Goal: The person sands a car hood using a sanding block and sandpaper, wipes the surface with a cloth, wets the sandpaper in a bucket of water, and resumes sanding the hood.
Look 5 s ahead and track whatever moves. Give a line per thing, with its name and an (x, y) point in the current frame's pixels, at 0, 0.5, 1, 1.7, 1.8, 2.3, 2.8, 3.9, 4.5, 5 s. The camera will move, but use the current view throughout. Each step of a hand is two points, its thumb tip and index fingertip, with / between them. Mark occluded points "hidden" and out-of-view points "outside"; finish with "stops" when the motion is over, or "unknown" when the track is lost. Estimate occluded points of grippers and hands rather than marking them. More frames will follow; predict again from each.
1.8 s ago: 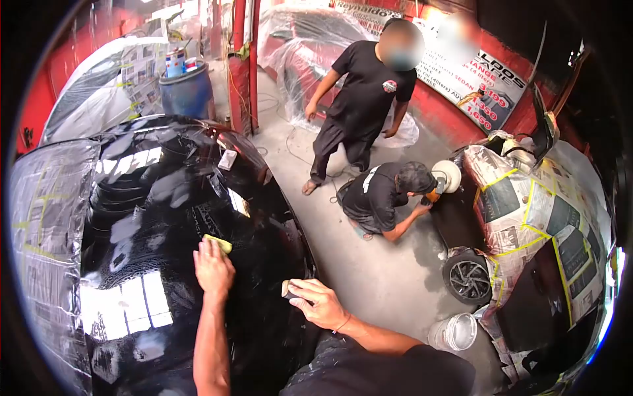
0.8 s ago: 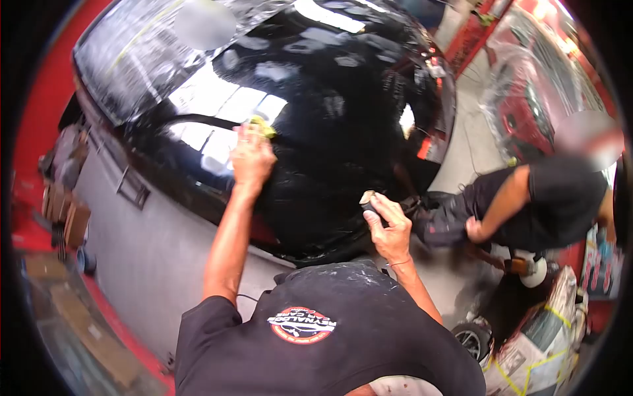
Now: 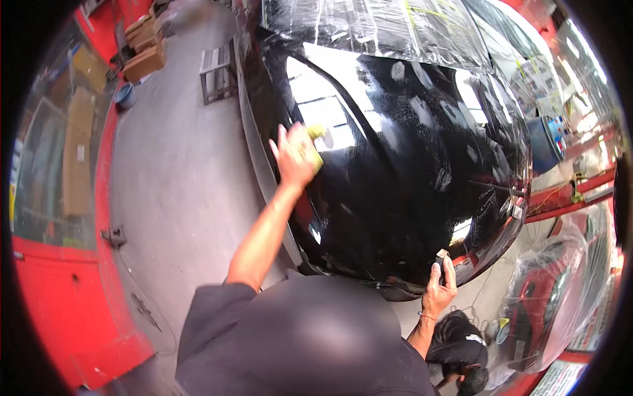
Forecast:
yellow cloth: (314, 144) (395, 258) (436, 254) (459, 333) (460, 339) (500, 342) (515, 337) (547, 227) (542, 222) (545, 201)
left hand: (309, 142)/(302, 125) (390, 270)/(386, 258) (432, 262)/(432, 252) (463, 343)/(467, 309) (458, 331)/(455, 306) (466, 354)/(462, 355) (470, 340)/(466, 343) (531, 258)/(530, 260) (537, 214)/(535, 216) (547, 197)/(544, 195)
right hand: (436, 264)/(445, 254) (437, 257)/(434, 243) (453, 285)/(453, 270) (463, 328)/(450, 314) (475, 341)/(459, 324) (507, 339)/(503, 333) (520, 337)/(519, 331) (548, 224)/(544, 221) (544, 221)/(540, 218) (546, 200)/(543, 196)

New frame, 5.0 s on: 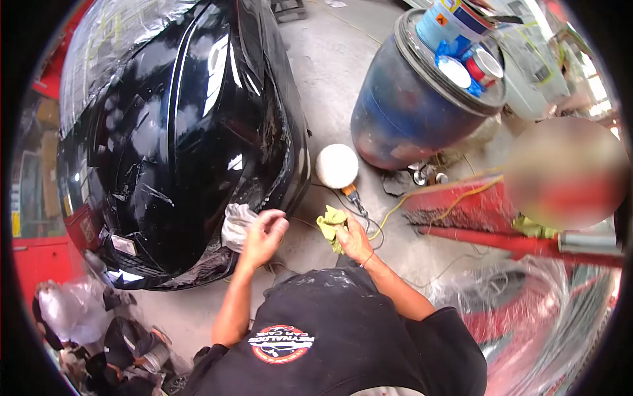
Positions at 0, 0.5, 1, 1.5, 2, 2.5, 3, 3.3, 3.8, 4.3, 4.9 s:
yellow cloth: (332, 227) (361, 182) (353, 111) (345, 122) (289, 165) (186, 122) (181, 122) (148, 138) hidden hidden (178, 114)
electric polisher with white pad: (338, 169) (338, 169) (338, 169) (338, 169) (338, 169) (338, 169) (338, 169) (338, 169) (343, 172) (332, 226) (334, 225)
left hand: (286, 224)/(282, 216) (200, 145)/(185, 141) (194, 147)/(173, 147) (352, 116)/(349, 108) (301, 154)/(271, 151) (184, 116)/(177, 107) (185, 115)/(174, 104) (158, 146)/(156, 129) (157, 188)/(154, 175) (162, 160)/(165, 145) (181, 110)/(167, 102)
right hand: (333, 224)/(335, 211) (364, 180)/(360, 170) (355, 107)/(351, 101) (346, 126)/(345, 105) (376, 190)/(372, 159) (395, 214)/(400, 211) (375, 197)/(379, 199) (357, 196)/(364, 194) (336, 194)/(339, 186) (339, 233)/(341, 225) (353, 222)/(361, 212)

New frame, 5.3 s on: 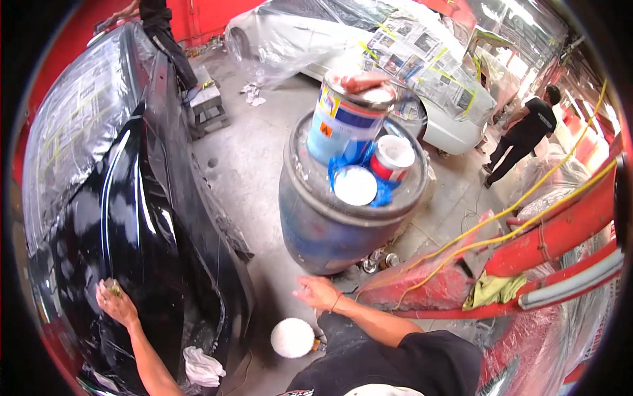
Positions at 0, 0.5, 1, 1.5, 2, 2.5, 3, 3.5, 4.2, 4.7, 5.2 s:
yellow cloth: (115, 290) (111, 282) (104, 296) (102, 302) (83, 254) (102, 180) (103, 186) (100, 216) (110, 234) (122, 382) (87, 204)
sanding block wrapped in sandpaper: (112, 284) (111, 284) (107, 282) (103, 279) (100, 277) (108, 207) (107, 197) (102, 219) (110, 170) (123, 164) (126, 168)
left hand: (113, 284)/(100, 280) (110, 285)/(100, 280) (115, 291)/(102, 290) (115, 296)/(103, 295) (102, 270)/(93, 284) (115, 199)/(112, 212) (108, 229)/(108, 225) (102, 239)/(103, 241) (116, 227)/(104, 233) (128, 384)/outside (94, 192)/(88, 195)
right hand: (296, 294)/(298, 279) (226, 239)/(223, 227) (127, 226)/(126, 220) (105, 285)/(93, 283) (106, 248)/(87, 253) (124, 195)/(102, 202) (108, 192)/(103, 209) (105, 223)/(93, 222) (110, 177)/(105, 164) (131, 168)/(120, 162) (131, 168)/(121, 164)

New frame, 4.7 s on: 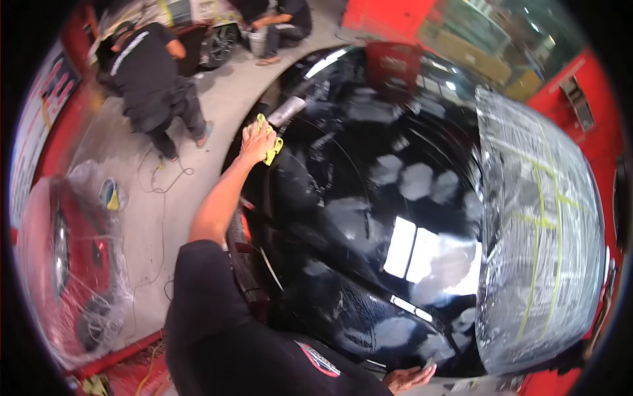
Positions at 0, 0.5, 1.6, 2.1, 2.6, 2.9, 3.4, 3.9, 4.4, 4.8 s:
yellow cloth: (267, 142) (447, 286) (360, 311) (396, 303) (373, 302) (396, 318) (413, 324) (420, 310) stops
sanding block wrapped in sandpaper: (429, 366) (424, 363) (446, 371) (430, 299) (439, 302) (445, 304) (459, 306) (415, 311) (403, 316) (400, 326)
left hand: (274, 137)/(266, 123) (452, 299)/(462, 282) (362, 330)/(379, 316) (408, 311)/(420, 298) (387, 318)/(384, 296) (410, 334)/(418, 313) (423, 330)/(434, 308) (387, 300)/(414, 285) (382, 304)/(406, 289) (369, 322)/(408, 310)
right hand: (416, 369)/(432, 368) (419, 367)/(432, 363) (446, 379)/(452, 355) (433, 300)/(442, 286) (419, 299)/(423, 281) (459, 305)/(451, 289) (466, 309)/(469, 298) (402, 328)/(424, 306) (389, 328)/(418, 317) (378, 338)/(404, 324)

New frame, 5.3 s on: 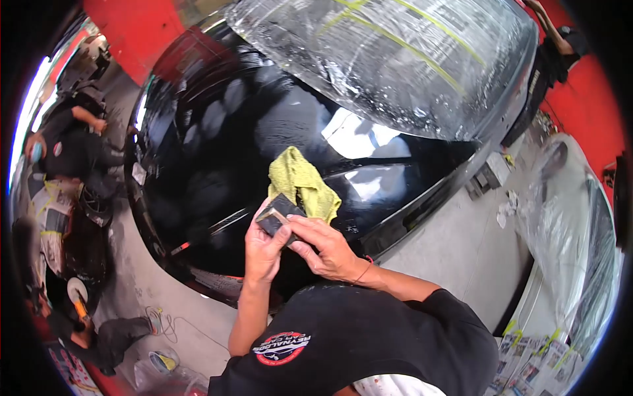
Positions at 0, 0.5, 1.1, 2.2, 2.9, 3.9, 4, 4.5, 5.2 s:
yellow cloth: (302, 184) (302, 184) (302, 184) (218, 57) (304, 143) (156, 124) (187, 96) (166, 145) (159, 153)
sanding block wrapped in sandpaper: (280, 218) (294, 207) (325, 214) (344, 74) (365, 77) (326, 76) (328, 76) (341, 84) (345, 84)
left hand: (286, 225)/(276, 201) (236, 226)/(288, 193) (319, 225)/(304, 199) (231, 55)/(225, 48) (305, 171)/(314, 149) (166, 118)/(159, 115) (199, 97)/(195, 90) (175, 138)/(164, 134) (169, 142)/(159, 139)
right hand: (294, 246)/(288, 226) (292, 238)/(301, 208) (314, 232)/(317, 215) (338, 80)/(340, 70) (357, 85)/(363, 71) (322, 78)/(324, 69) (324, 79)/(327, 71) (339, 91)/(343, 80) (342, 91)/(347, 79)

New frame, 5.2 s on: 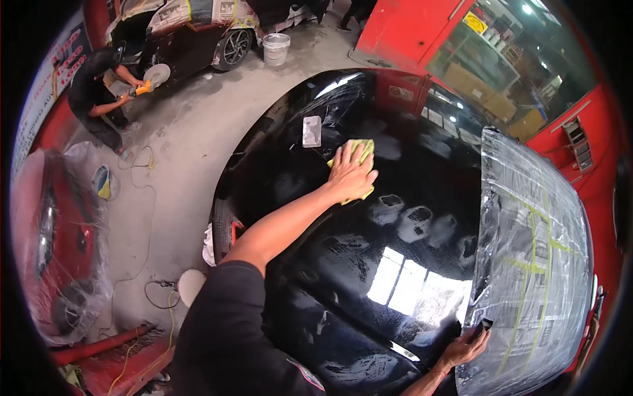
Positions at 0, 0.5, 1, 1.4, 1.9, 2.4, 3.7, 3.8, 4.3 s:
yellow cloth: (356, 164) (362, 168) (362, 168) (346, 143) (334, 111) (278, 140) (447, 311) (444, 332) (334, 288)
sanding block wrapped in sandpaper: (482, 330) (484, 336) (484, 338) (482, 332) (480, 320) (474, 326) (474, 359) (475, 370) (471, 365)
flat pale gray rectangular phone: (312, 132) (299, 143) (391, 362) stops
left hand: (374, 175)/(370, 153) (307, 157)/(292, 140) (414, 307)/(416, 284) (355, 140)/(349, 123) (344, 114)/(339, 112) (286, 144)/(282, 133) (449, 329)/(465, 315) (441, 350)/(455, 340) (352, 296)/(352, 272)
right hand: (475, 330)/(486, 329) (479, 332)/(491, 334) (479, 335)/(492, 336) (478, 330)/(489, 328) (482, 316)/(487, 315) (475, 319)/(481, 319) (471, 351)/(480, 353) (471, 362)/(482, 364) (468, 361)/(480, 360)

